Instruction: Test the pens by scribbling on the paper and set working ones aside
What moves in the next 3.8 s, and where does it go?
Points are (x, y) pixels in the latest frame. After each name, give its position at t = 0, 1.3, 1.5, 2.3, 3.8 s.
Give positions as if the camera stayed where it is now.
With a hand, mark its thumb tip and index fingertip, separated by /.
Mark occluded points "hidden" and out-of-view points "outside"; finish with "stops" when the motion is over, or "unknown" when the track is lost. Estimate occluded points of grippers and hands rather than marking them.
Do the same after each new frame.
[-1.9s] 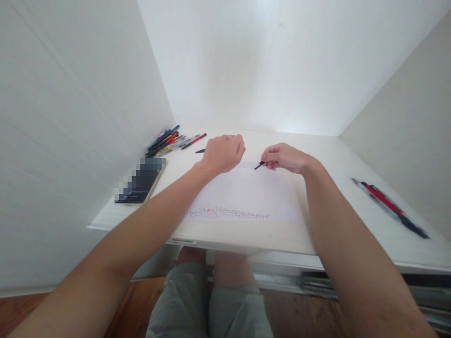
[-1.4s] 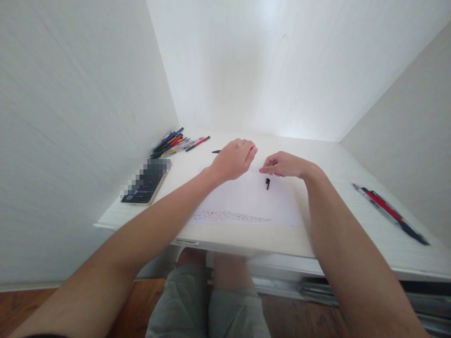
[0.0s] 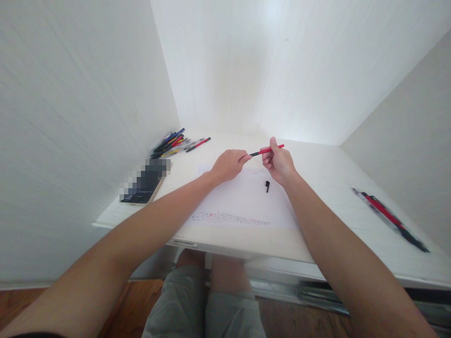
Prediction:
red pen barrel: (272, 148) (272, 145) (269, 148) (262, 152) (265, 158)
left hand: (249, 155)/(245, 164) (252, 152)/(245, 164) (250, 154)/(247, 163) (241, 148)/(240, 162) (247, 158)/(245, 162)
right hand: (271, 130)/(263, 150) (272, 130)/(265, 148) (276, 132)/(271, 146) (263, 153)/(266, 153) (261, 154)/(265, 160)

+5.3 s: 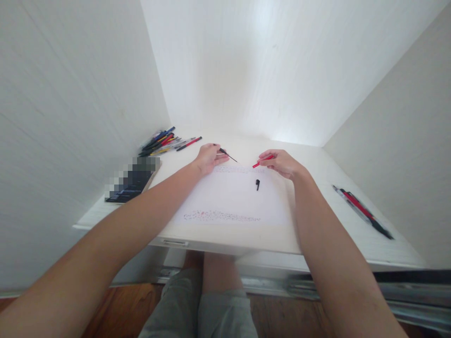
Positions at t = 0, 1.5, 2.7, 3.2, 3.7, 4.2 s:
red pen barrel: (260, 162) (259, 175) stops
black pen grip section: (221, 149) (229, 150) (232, 168) (233, 172) stops
thin ink refill: (231, 158) (241, 155) (245, 157) (248, 152) (261, 152) (252, 157)
left hand: (224, 144)/(223, 144) (228, 145)/(231, 143) (234, 172)/(237, 169) (240, 160)/(233, 169) (239, 166)/(236, 171) (236, 162)/(232, 169)
right hand: (258, 165)/(260, 160) (245, 164)/(246, 159) (249, 144)/(251, 154) (243, 148)/(245, 157) (261, 147)/(256, 154) (255, 152)/(251, 156)

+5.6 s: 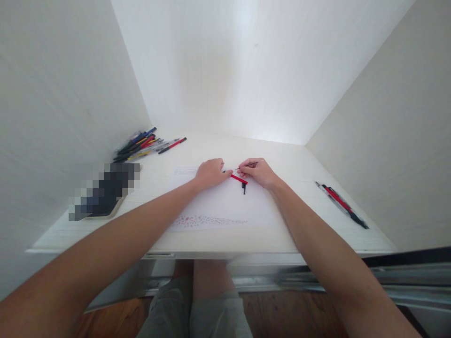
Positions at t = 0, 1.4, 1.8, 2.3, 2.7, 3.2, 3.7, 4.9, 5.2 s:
thin ink refill: (245, 166) (248, 166) (247, 166) (248, 165) (248, 165) (248, 166) (249, 165) (257, 159) (260, 204)
right hand: (238, 169)/(240, 168) (239, 171)/(242, 171) (239, 172)/(242, 172) (240, 172)/(242, 172) (241, 170)/(242, 172) (241, 171)/(242, 172) (242, 171)/(243, 172) (246, 161)/(249, 163) (251, 211)/(252, 209)

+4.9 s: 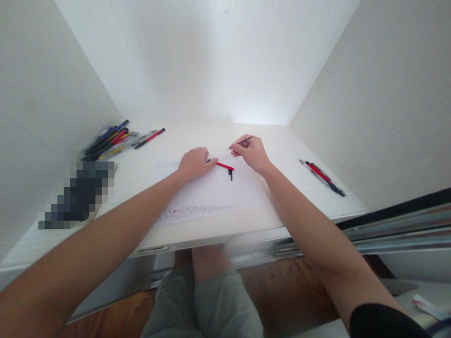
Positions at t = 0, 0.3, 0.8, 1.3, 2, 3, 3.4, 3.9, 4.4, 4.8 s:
black pen grip section: (208, 161) (208, 161) (208, 161) (208, 161) (208, 161) (208, 161) (208, 161) (208, 161) (205, 165) (207, 142)
thin ink refill: (241, 143) (246, 187) (246, 190) (247, 191) (248, 193) (225, 139) (220, 144) (223, 141) stops
left hand: (216, 159)/(206, 161) (217, 159)/(208, 161) (217, 158)/(208, 161) (217, 158)/(208, 161) (215, 159)/(206, 161) (212, 149)/(214, 157) (214, 150)/(216, 157) (214, 150)/(209, 140) (206, 164)/(210, 159) (206, 145)/(213, 141)
right hand: (230, 146)/(233, 148) (238, 195)/(239, 193) (238, 200)/(236, 202) (237, 200)/(236, 201) (239, 200)/(237, 202) (218, 140)/(219, 144) (213, 146)/(214, 149) (215, 144)/(216, 145) (219, 144)/(223, 144) (219, 144)/(222, 144)

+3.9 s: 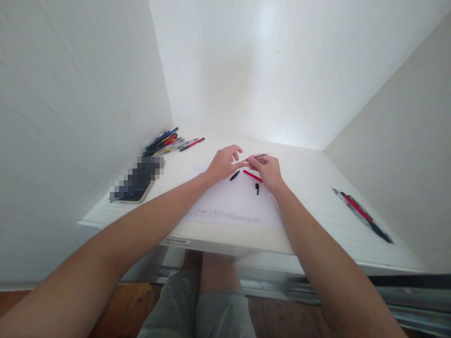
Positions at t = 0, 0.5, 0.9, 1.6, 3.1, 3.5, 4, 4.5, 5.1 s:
black pen grip section: (235, 176) (233, 175) (240, 155) (256, 165) (243, 156) (243, 155) (247, 163) (248, 159) (251, 166)
thin ink refill: (256, 157) (258, 158) (258, 159) (268, 155) (263, 155) (265, 154) (260, 156) (252, 150) (256, 157)
left hand: (246, 164)/(242, 153) (235, 175)/(239, 171) (240, 158)/(246, 155) (253, 167)/(249, 166) (243, 159)/(242, 158) (243, 158)/(241, 158) (249, 167)/(246, 166) (250, 167)/(247, 167) (249, 171)/(250, 175)
right hand: (248, 158)/(248, 159) (252, 159)/(254, 160) (251, 159)/(254, 160) (262, 154)/(267, 153) (256, 154)/(261, 155) (258, 153)/(264, 155) (250, 156)/(255, 157) (254, 152)/(257, 145) (260, 151)/(260, 145)

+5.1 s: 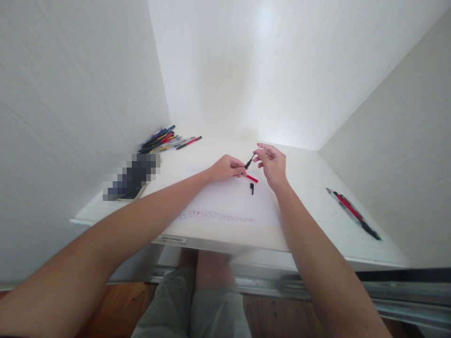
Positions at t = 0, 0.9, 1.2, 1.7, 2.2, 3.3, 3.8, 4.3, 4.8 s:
black pen grip section: (247, 165) (247, 164) (247, 160) (238, 150) (232, 147) (236, 159) (235, 156) (231, 154) (231, 153)
thin ink refill: (252, 157) (252, 159) (252, 152) (242, 139) (235, 137) (244, 151) (243, 149) (238, 146) (238, 144)
left hand: (246, 170)/(247, 174) (245, 172)/(244, 173) (245, 167)/(245, 166) (239, 159)/(240, 155) (236, 156)/(232, 154) (236, 176)/(235, 169) (237, 172)/(235, 165) (235, 170)/(231, 162) (239, 170)/(234, 163)
right hand: (256, 150)/(257, 145) (252, 155)/(255, 146) (253, 151)/(263, 137) (246, 182)/(239, 178) (246, 179)/(243, 185) (245, 178)/(242, 179) (241, 179)/(241, 176) (244, 189)/(243, 190) (244, 183)/(237, 179)

